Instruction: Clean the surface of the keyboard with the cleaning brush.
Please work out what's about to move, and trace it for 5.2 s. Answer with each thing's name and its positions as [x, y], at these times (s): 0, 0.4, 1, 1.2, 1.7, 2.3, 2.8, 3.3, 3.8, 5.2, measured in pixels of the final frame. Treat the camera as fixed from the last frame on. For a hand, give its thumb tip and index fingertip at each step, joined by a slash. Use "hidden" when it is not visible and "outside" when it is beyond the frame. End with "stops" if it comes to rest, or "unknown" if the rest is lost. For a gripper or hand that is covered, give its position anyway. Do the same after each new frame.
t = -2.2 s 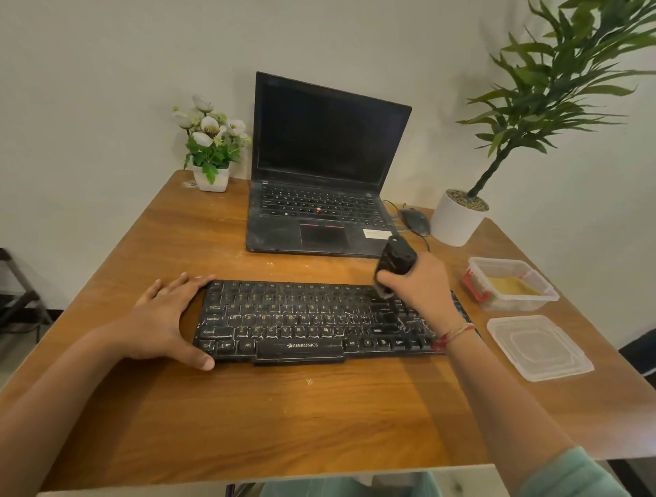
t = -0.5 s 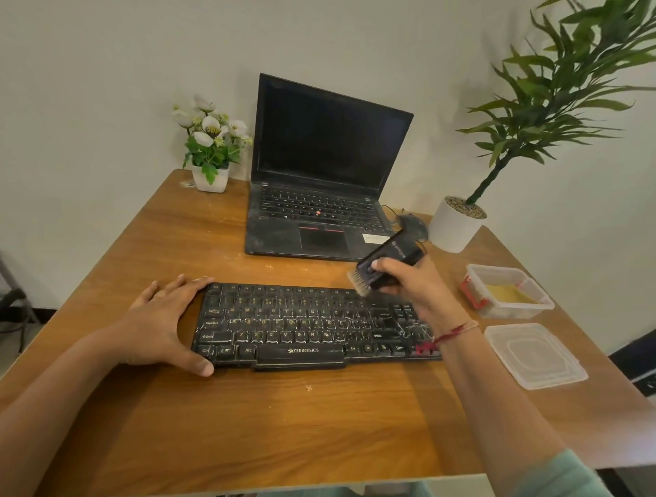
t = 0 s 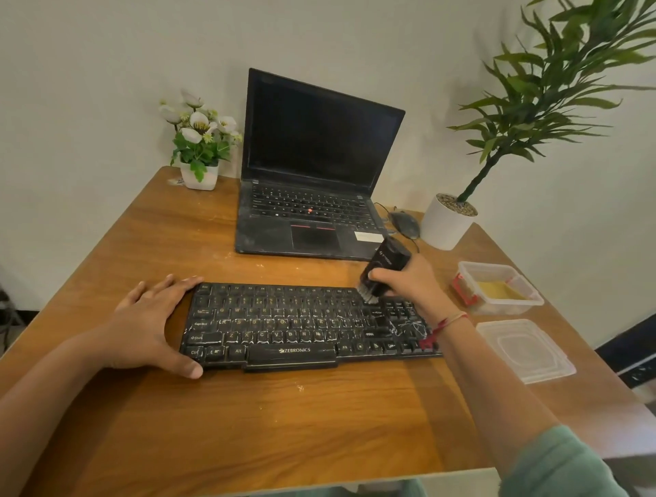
black cleaning brush: [383, 267] [386, 262] [414, 263] [404, 266] [399, 265] [408, 266] [414, 268] [420, 259] [239, 269] [229, 275]
right hand: [370, 275]/[383, 267] [372, 271]/[384, 263] [398, 273]/[417, 274] [390, 275]/[404, 274] [384, 270]/[398, 263] [398, 281]/[410, 275] [407, 287]/[407, 272] [412, 277]/[425, 266] [215, 274]/[233, 273] [201, 283]/[222, 287]

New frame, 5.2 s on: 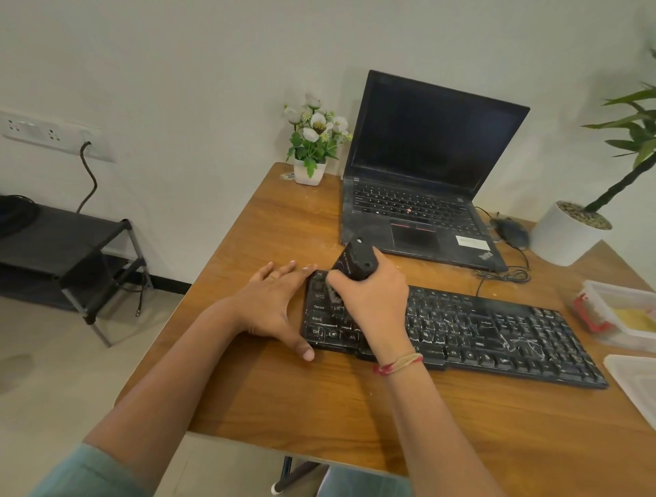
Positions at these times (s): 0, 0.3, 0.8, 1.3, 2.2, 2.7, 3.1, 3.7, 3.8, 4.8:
black cleaning brush: [354, 265] [330, 273] [322, 256] [319, 264] [353, 272] [346, 293] [350, 298] [394, 274] [376, 287] [365, 269]
right hand: [328, 270]/[346, 275] [308, 286]/[326, 283] [300, 263]/[317, 261] [301, 278]/[320, 275] [333, 283]/[349, 281] [324, 307]/[336, 299] [333, 314]/[339, 300] [377, 287]/[392, 283] [357, 310]/[371, 306] [349, 288]/[365, 283]

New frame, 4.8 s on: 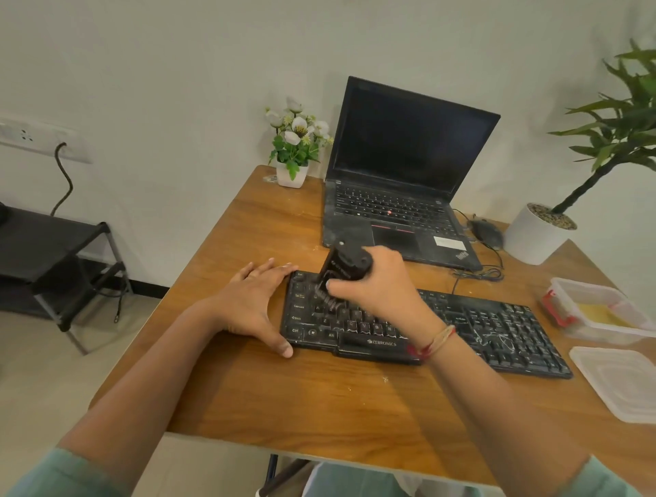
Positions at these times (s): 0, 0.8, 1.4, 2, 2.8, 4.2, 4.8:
black cleaning brush: [343, 267] [337, 286] [298, 295] [305, 283] [303, 277] [331, 291] [373, 286]
right hand: [327, 286]/[343, 281] [315, 300]/[329, 299] [288, 323]/[293, 310] [297, 308]/[304, 295] [296, 299]/[297, 282] [315, 308]/[336, 308] [359, 306]/[370, 300]

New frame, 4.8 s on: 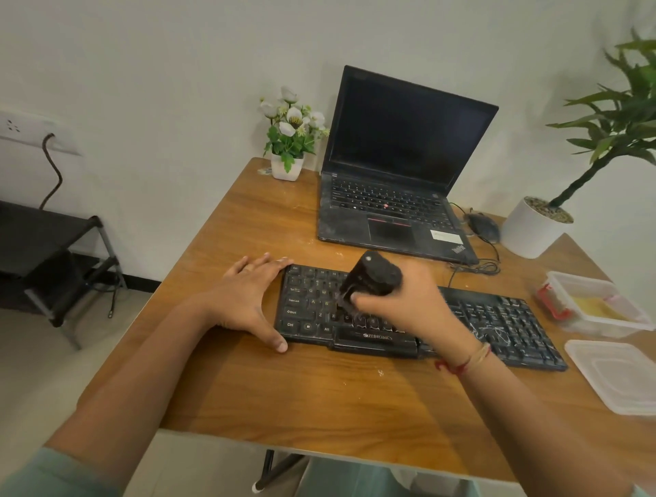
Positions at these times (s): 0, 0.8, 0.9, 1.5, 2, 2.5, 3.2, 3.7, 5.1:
black cleaning brush: [369, 280] [385, 271] [390, 272] [366, 302] [402, 278] [401, 280] [410, 280] [406, 291] [431, 286]
right hand: [354, 300]/[366, 293] [371, 291]/[383, 283] [376, 285]/[390, 281] [355, 324]/[370, 317] [384, 294]/[397, 290] [387, 291]/[401, 290] [392, 296]/[405, 293] [390, 302]/[408, 305] [412, 304]/[429, 301]

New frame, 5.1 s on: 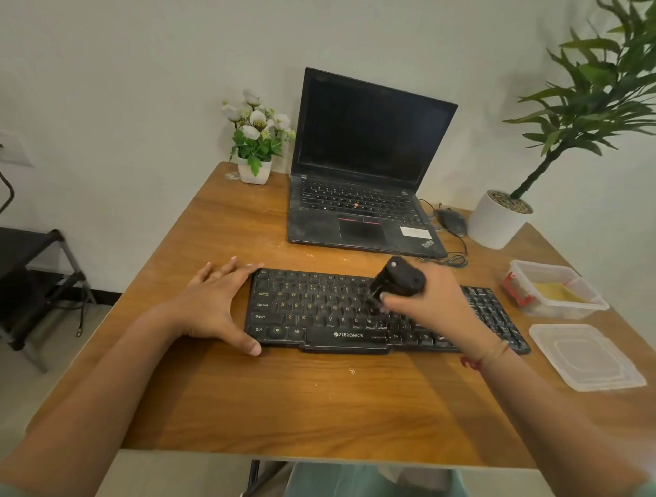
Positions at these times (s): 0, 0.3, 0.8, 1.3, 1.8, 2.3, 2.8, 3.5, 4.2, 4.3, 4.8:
black cleaning brush: [396, 282] [399, 288] [403, 285] [396, 303] [412, 275] [389, 309] [408, 267] [372, 293] [306, 310] [283, 313] [349, 317]
right hand: [379, 300]/[395, 296] [385, 304]/[397, 300] [389, 300]/[406, 298] [384, 320]/[398, 315] [397, 287]/[415, 288] [375, 331]/[388, 325] [389, 282]/[410, 285] [358, 308]/[381, 312] [288, 328]/[309, 335] [263, 328]/[286, 329] [331, 332]/[350, 335]

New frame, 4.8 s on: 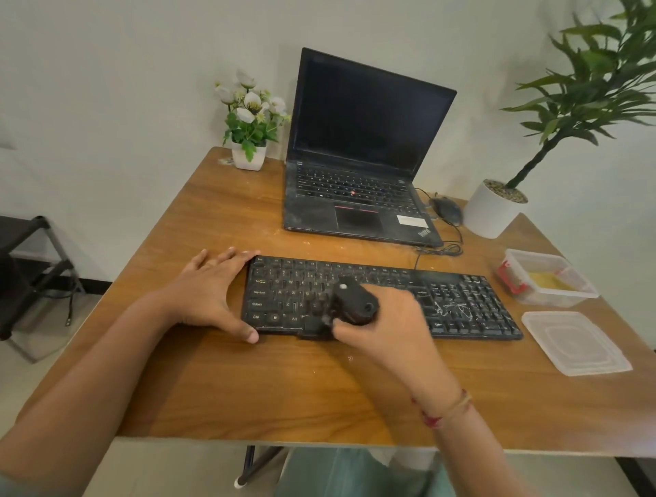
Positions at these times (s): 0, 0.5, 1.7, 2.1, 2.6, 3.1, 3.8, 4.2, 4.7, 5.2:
black cleaning brush: [348, 304] [416, 300] [452, 292] [462, 288] [455, 296] [438, 296] [420, 279] [416, 295] [469, 268] [466, 272]
right hand: [330, 320]/[350, 322] [395, 314]/[412, 316] [433, 305]/[451, 309] [440, 300]/[458, 309] [437, 308]/[454, 313] [417, 310]/[430, 308] [404, 291]/[422, 296] [400, 311]/[415, 304] [447, 280]/[463, 285] [449, 281]/[460, 281]

